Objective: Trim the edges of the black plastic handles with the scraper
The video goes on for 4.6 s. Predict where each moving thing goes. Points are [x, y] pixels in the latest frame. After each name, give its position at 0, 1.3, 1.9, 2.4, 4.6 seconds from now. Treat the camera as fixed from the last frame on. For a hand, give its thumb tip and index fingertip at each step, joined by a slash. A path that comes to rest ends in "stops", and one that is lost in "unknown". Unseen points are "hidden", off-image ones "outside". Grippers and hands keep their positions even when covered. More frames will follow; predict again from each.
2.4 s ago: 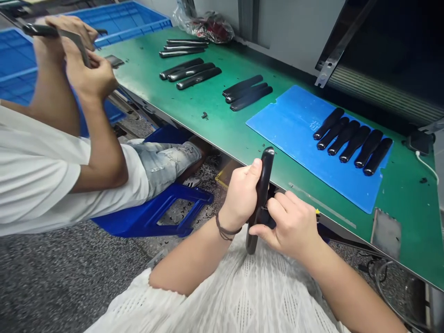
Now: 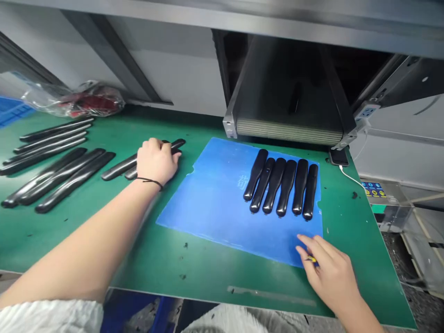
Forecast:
yellow-handled scraper: [312, 259] hidden outside outside [257, 263]
black plastic handle: [161, 155] [153, 171] stops
black plastic handle: [262, 184] [224, 209] [232, 324] [163, 324] hidden
black plastic handle: hidden [294, 97] [267, 293] outside hidden
black plastic handle: [255, 174] [255, 174] [255, 174] [255, 174] [225, 221]
left hand: [180, 154]/[170, 150] [237, 206]/[238, 197] outside/[263, 302] outside/[199, 296] outside/[177, 312]
right hand: [303, 251]/[301, 240] [287, 113]/[299, 114] outside/[279, 323] outside [236, 266]/[233, 237]

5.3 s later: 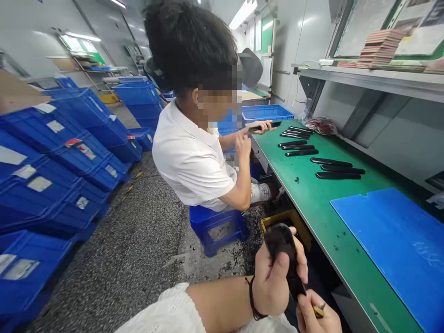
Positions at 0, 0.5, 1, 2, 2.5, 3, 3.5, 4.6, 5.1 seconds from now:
yellow-handled scraper: [388, 314] [336, 302] [316, 293] [337, 299] [333, 286] [434, 324] [384, 323] outside [342, 329]
black plastic handle: [288, 264] [288, 251] [321, 275] [323, 273] [325, 286] [331, 291] [338, 296] [306, 263] [284, 242]
left hand: [281, 251]/[290, 230] [274, 210]/[293, 208] [296, 227]/[314, 232] [294, 230]/[311, 231] [313, 243]/[313, 251] unknown

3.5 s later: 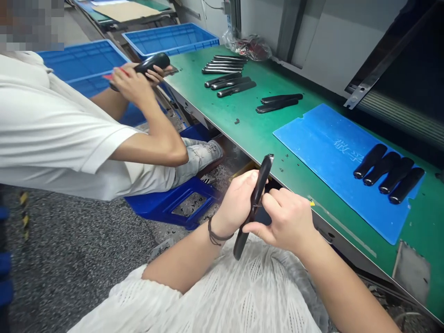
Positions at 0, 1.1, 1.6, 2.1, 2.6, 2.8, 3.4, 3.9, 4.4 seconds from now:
yellow-handled scraper: [310, 203] [296, 224] [283, 224] [270, 224] [291, 220] [299, 218] [329, 212] [332, 206] [335, 200]
black plastic handle: [254, 205] [243, 188] [227, 182] [244, 194] [256, 217] [259, 218] [270, 203] [265, 223] [266, 222]
left hand: [259, 170]/[266, 185] [236, 157]/[245, 166] [219, 164]/[224, 169] [229, 167]/[229, 166] [251, 195]/[248, 210] [256, 197]/[251, 210] [262, 192]/[261, 213] [269, 195]/[270, 219] [270, 192]/[270, 214]
right hand: [243, 225]/[270, 210] [235, 240]/[260, 236] [268, 210]/[255, 196] [251, 219]/[255, 222] [269, 233]/[272, 222] [252, 246]/[275, 225] [267, 208]/[283, 206] [278, 205]/[292, 194] [271, 205]/[293, 206]

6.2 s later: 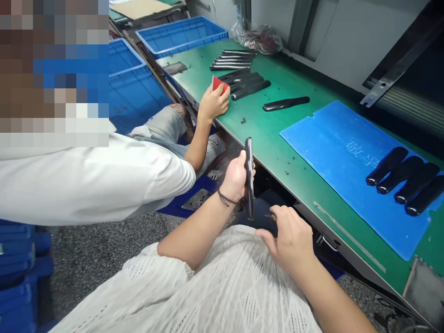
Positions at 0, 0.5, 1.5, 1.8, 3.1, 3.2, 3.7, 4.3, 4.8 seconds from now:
yellow-handled scraper: [273, 216] [315, 209] [371, 208] [430, 260] [314, 220] [314, 220] [308, 237] [317, 209] [381, 227]
black plastic handle: [249, 179] [286, 126] [279, 102] stops
black plastic handle: [386, 166] [386, 166] [345, 163] [340, 221] [261, 225] [261, 225] [267, 197] [271, 213] [274, 229]
left hand: [244, 149]/[251, 162] [298, 115]/[292, 109] [348, 177]/[372, 169] [350, 237]/[347, 230] [283, 188]/[286, 208] [282, 187]/[287, 208] [262, 180]/[281, 181] unknown
right hand: [262, 226]/[272, 216] [316, 210]/[314, 200] [356, 199]/[351, 184] [409, 244]/[412, 242] [295, 211]/[293, 215] [299, 210]/[297, 214] [293, 227]/[292, 226] [303, 223]/[319, 210] [287, 228]/[320, 217]

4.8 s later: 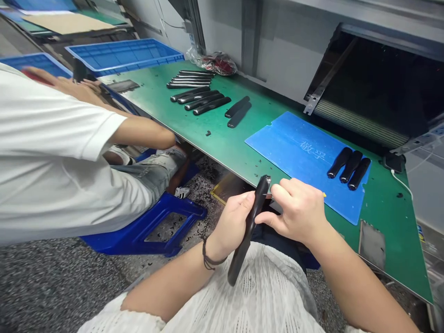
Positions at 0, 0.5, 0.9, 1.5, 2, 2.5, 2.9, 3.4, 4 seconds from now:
yellow-handled scraper: [323, 195] [302, 207] [296, 212] [290, 225] [289, 228] [288, 225] [249, 202] [250, 221] [245, 223]
black plastic handle: [250, 229] [247, 216] [246, 214] [241, 206] [236, 201] [232, 200] [214, 195] [227, 196] [236, 225]
left hand: [257, 191]/[267, 206] [250, 179]/[264, 186] [248, 176]/[263, 183] [239, 168]/[256, 176] [227, 168]/[245, 173] [219, 172]/[235, 174] [199, 173]/[215, 173] [212, 175]/[208, 170] [233, 205]/[231, 220]
right hand: [255, 217]/[284, 203] [238, 235]/[265, 217] [235, 246]/[261, 226] [226, 275]/[258, 241] [230, 255]/[255, 244] [233, 243]/[257, 241] [256, 209]/[236, 196] [233, 220]/[238, 221] [231, 249]/[255, 227]

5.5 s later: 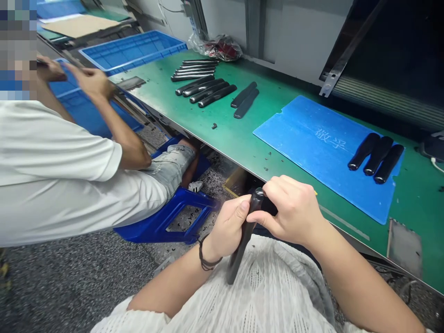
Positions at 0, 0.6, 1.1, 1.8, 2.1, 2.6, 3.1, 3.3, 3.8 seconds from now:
yellow-handled scraper: [314, 192] [306, 209] [301, 214] [285, 223] [284, 222] hidden hidden hidden [291, 184]
black plastic handle: [246, 233] [247, 220] [246, 215] [230, 201] [229, 199] [212, 203] [224, 220] [226, 222] [229, 219]
left hand: [247, 199]/[251, 222] [244, 181]/[252, 203] [238, 177]/[249, 197] [219, 157]/[231, 176] [216, 164]/[227, 174] [206, 167]/[217, 186] [225, 184]/[233, 210] [229, 187]/[232, 214] [230, 186]/[237, 210]
right hand: [246, 215]/[274, 203] [240, 235]/[267, 220] [240, 234]/[264, 227] [224, 261]/[253, 244] [227, 246]/[252, 241] [261, 202]/[236, 183] [227, 204]/[252, 188] [225, 202]/[253, 190] [228, 196]/[257, 198]

